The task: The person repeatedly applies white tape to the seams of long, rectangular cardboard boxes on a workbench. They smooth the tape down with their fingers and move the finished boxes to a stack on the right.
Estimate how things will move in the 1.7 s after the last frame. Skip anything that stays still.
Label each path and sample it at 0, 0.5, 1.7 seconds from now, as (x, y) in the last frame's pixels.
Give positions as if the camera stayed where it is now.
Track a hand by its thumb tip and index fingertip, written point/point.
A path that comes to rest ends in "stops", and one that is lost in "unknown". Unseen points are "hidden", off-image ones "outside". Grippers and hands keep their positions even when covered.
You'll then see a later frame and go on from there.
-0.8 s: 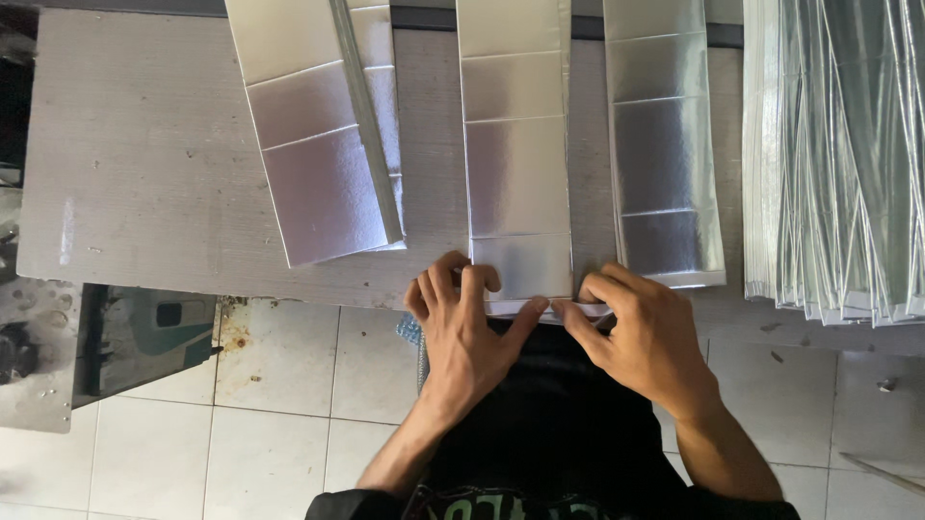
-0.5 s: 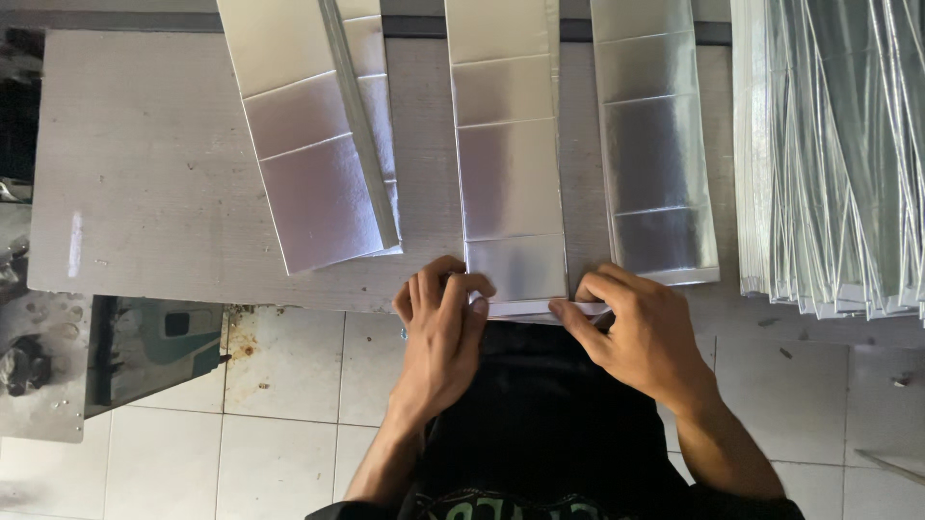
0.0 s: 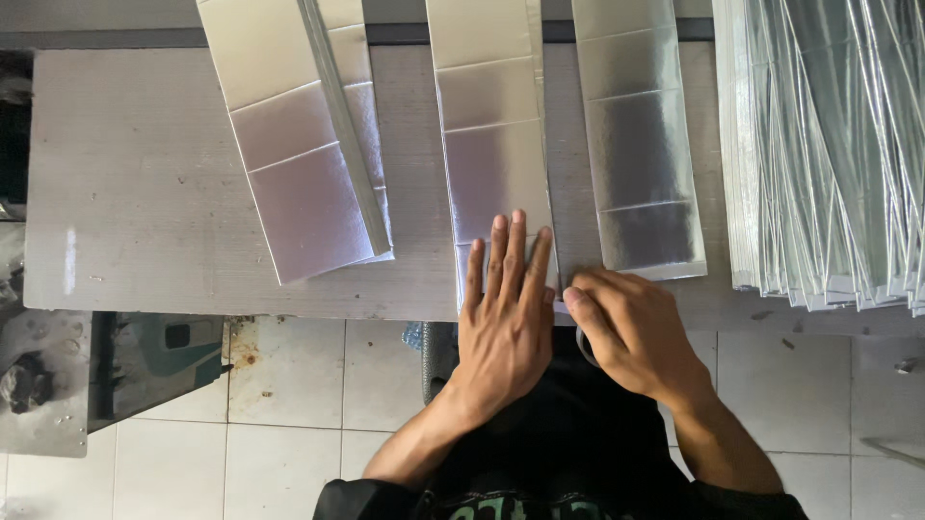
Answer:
flat silver cardboard box: (493, 162) (492, 163) (613, 116)
roll of white tape: (587, 344) (610, 387) (645, 403)
left hand: (545, 294)/(549, 236) (561, 292)/(549, 229) (648, 294)/(680, 255)
right hand: (566, 292)/(569, 315) (583, 378)/(611, 379) (656, 447)/(633, 371)

